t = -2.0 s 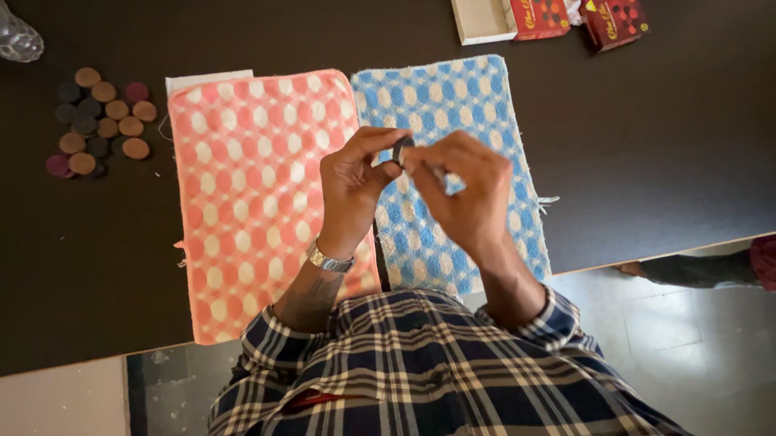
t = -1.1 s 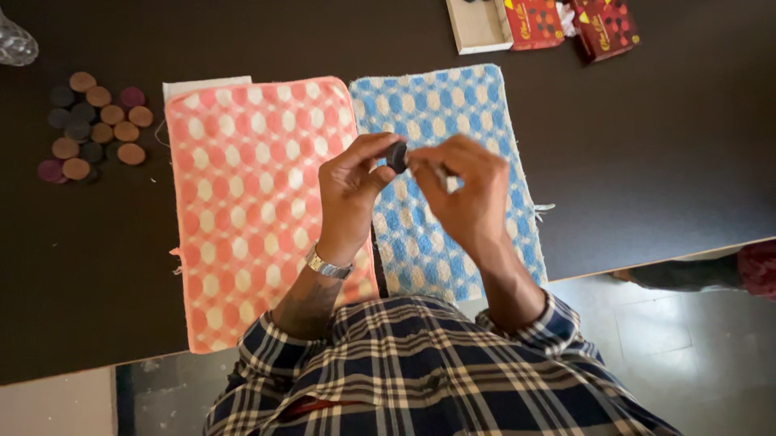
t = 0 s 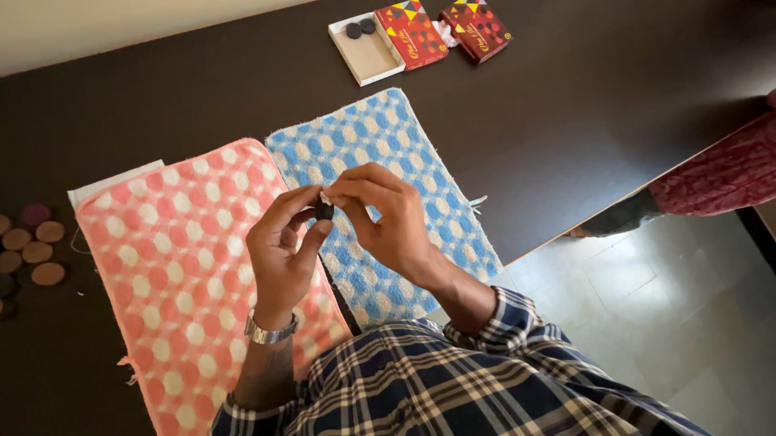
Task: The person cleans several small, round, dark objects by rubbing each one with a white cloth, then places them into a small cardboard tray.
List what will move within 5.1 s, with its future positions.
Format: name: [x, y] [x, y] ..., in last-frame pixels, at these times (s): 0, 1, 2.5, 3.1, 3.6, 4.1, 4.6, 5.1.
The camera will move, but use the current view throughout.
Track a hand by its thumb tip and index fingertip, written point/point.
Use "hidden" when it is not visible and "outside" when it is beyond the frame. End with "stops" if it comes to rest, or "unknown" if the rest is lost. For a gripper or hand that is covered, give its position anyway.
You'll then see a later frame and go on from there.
black carrom coin: [324, 211] [311, 211] [314, 214] [315, 213] [303, 203] [304, 206] [306, 202] [305, 188]
small white cloth: [325, 197] [319, 205] [316, 197] [320, 197] [311, 217] [318, 200] [310, 188] [320, 194]
left hand: [329, 219]/[317, 186] [319, 221]/[300, 183] [311, 222]/[304, 194] [316, 220]/[307, 192] [309, 214]/[301, 189] [309, 217]/[296, 189] [303, 202]/[298, 178] [312, 196]/[306, 176]
right hand: [339, 203]/[328, 196] [333, 203]/[327, 195] [326, 212]/[321, 199] [330, 210]/[325, 198] [322, 217]/[316, 207] [323, 215]/[317, 202] [325, 205]/[314, 192] [320, 191]/[316, 179]

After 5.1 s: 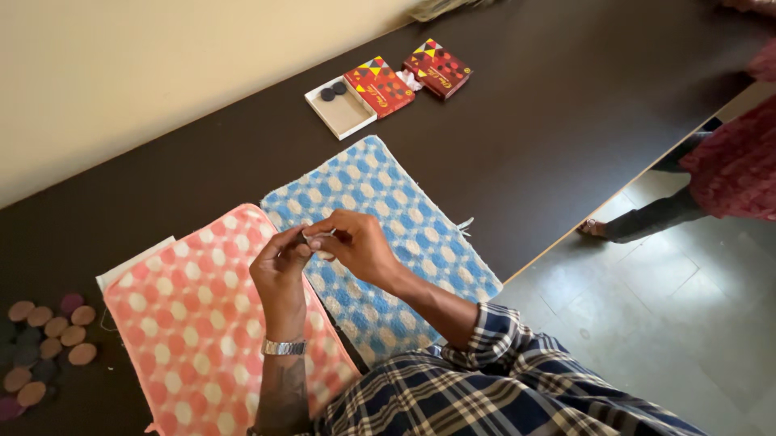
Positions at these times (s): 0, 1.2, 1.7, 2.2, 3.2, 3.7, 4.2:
black carrom coin: [302, 239] [298, 252] [308, 251] [295, 253] [305, 241] [288, 224] [271, 185]
small white cloth: [314, 241] [310, 258] [315, 239] [304, 243] [307, 237] [291, 234] [270, 184]
left hand: [308, 244]/[302, 228] [301, 260]/[298, 241] [308, 258]/[303, 241] [302, 252]/[297, 236] [310, 248]/[301, 229] [293, 233]/[283, 215] [275, 194]/[263, 178]
right hand: [313, 238]/[309, 229] [319, 263]/[308, 249] [323, 252]/[312, 238] [320, 263]/[308, 248] [320, 241]/[307, 235] [303, 233]/[290, 224] [282, 192]/[274, 183]

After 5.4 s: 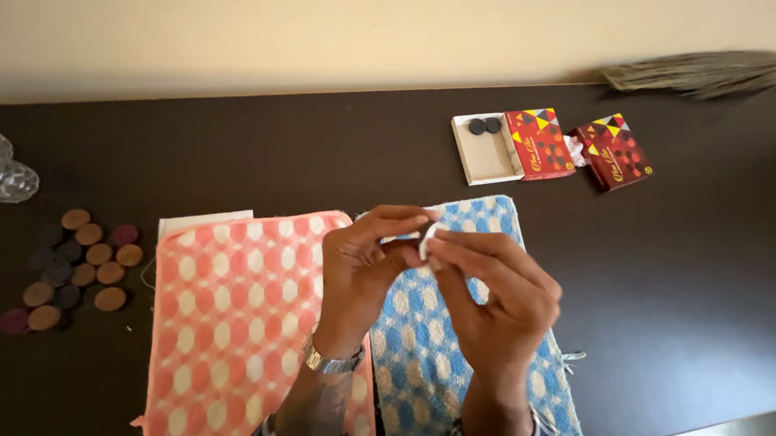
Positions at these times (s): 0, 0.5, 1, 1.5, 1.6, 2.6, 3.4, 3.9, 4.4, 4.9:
black carrom coin: [423, 234] [396, 212] [375, 194] [352, 183] [341, 186] [337, 185] [332, 184] [335, 183] [337, 188] [327, 182]
small white cloth: [428, 239] [425, 218] [391, 181] [356, 177] [349, 189] [348, 180] [343, 190] [348, 195] [350, 187] [339, 197]
left hand: [421, 249]/[422, 220] [413, 229]/[422, 206] [372, 197]/[377, 179] [354, 189]/[347, 172] [343, 189]/[340, 167] [338, 193]/[331, 175] [337, 189]/[334, 172] [338, 187]/[336, 173] [336, 191]/[335, 175] [331, 187]/[328, 175]
right hand: [441, 246]/[443, 235] [441, 238]/[428, 223] [398, 193]/[391, 174] [362, 187]/[362, 169] [351, 190]/[352, 168] [350, 185]/[359, 160] [350, 194]/[348, 178] [351, 196]/[350, 186] [350, 192]/[351, 181] [345, 196]/[347, 185]

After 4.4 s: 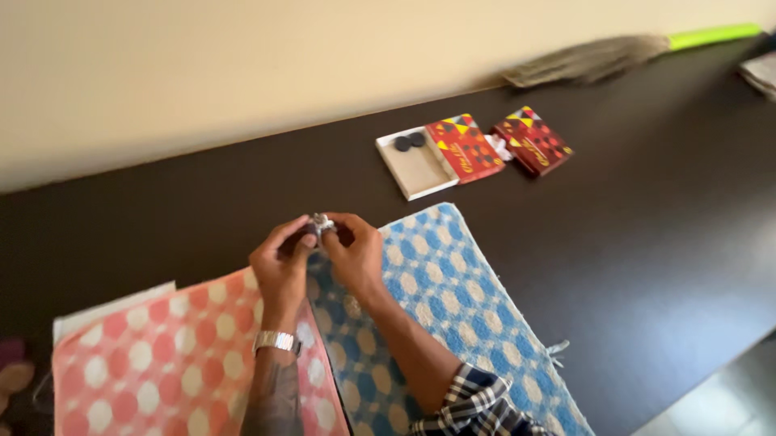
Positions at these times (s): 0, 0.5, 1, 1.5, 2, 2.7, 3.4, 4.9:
left hand: [310, 232]/[306, 217] [305, 230]/[299, 218] [294, 226]/[289, 215] [300, 227]/[290, 209] [292, 226]/[290, 229] [318, 234]/[309, 225] [317, 236]/[308, 219] [315, 237]/[308, 217]
right hand: [324, 230]/[322, 220] [320, 235]/[319, 225] [321, 230]/[319, 218] [321, 229]/[319, 216] [339, 219]/[328, 211] [331, 217]/[324, 217] [330, 215]/[322, 218] [328, 221]/[324, 210]

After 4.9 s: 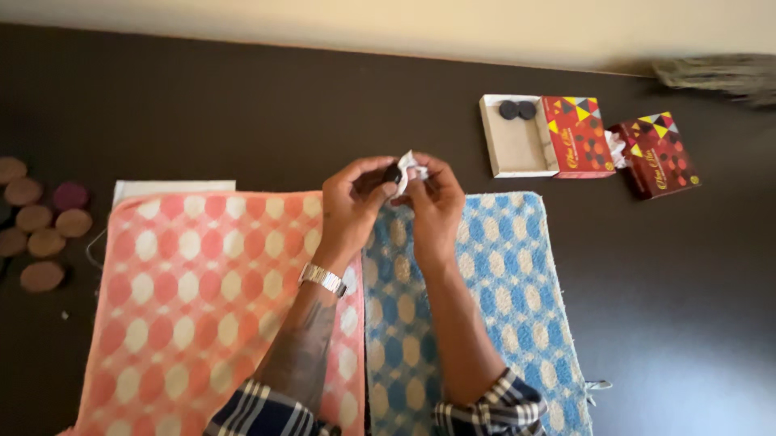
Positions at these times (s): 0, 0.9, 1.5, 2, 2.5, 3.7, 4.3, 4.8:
right hand: [413, 172]/[412, 159] [416, 174]/[422, 158] [427, 174]/[418, 159] [429, 172]/[418, 164] [423, 173]/[416, 165] [414, 176]/[412, 165] stops

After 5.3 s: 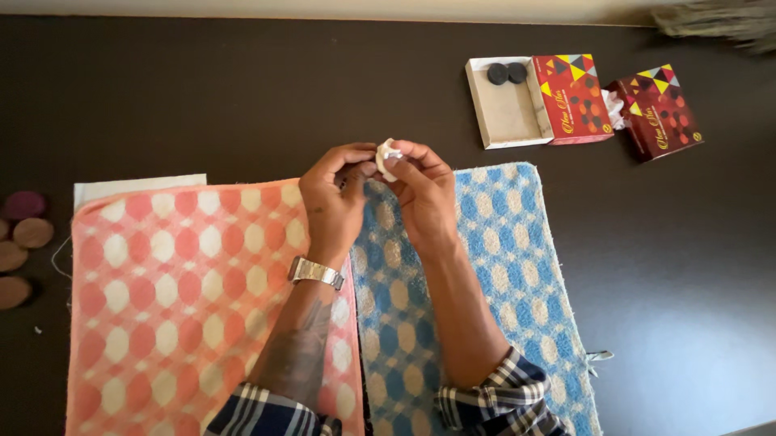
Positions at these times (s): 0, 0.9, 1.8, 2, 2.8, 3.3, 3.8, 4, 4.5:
small white cloth: [388, 159] [389, 158] [404, 158] [400, 161] [400, 159] [395, 163] [394, 165] [391, 160] [400, 161]
left hand: [368, 163]/[371, 153] [368, 165]/[369, 161] [373, 167]/[380, 161] [369, 170]/[378, 164] [372, 170]/[381, 158] [369, 171]/[377, 159] [376, 175]/[376, 159] [376, 172]/[374, 160] [385, 171]/[381, 166]

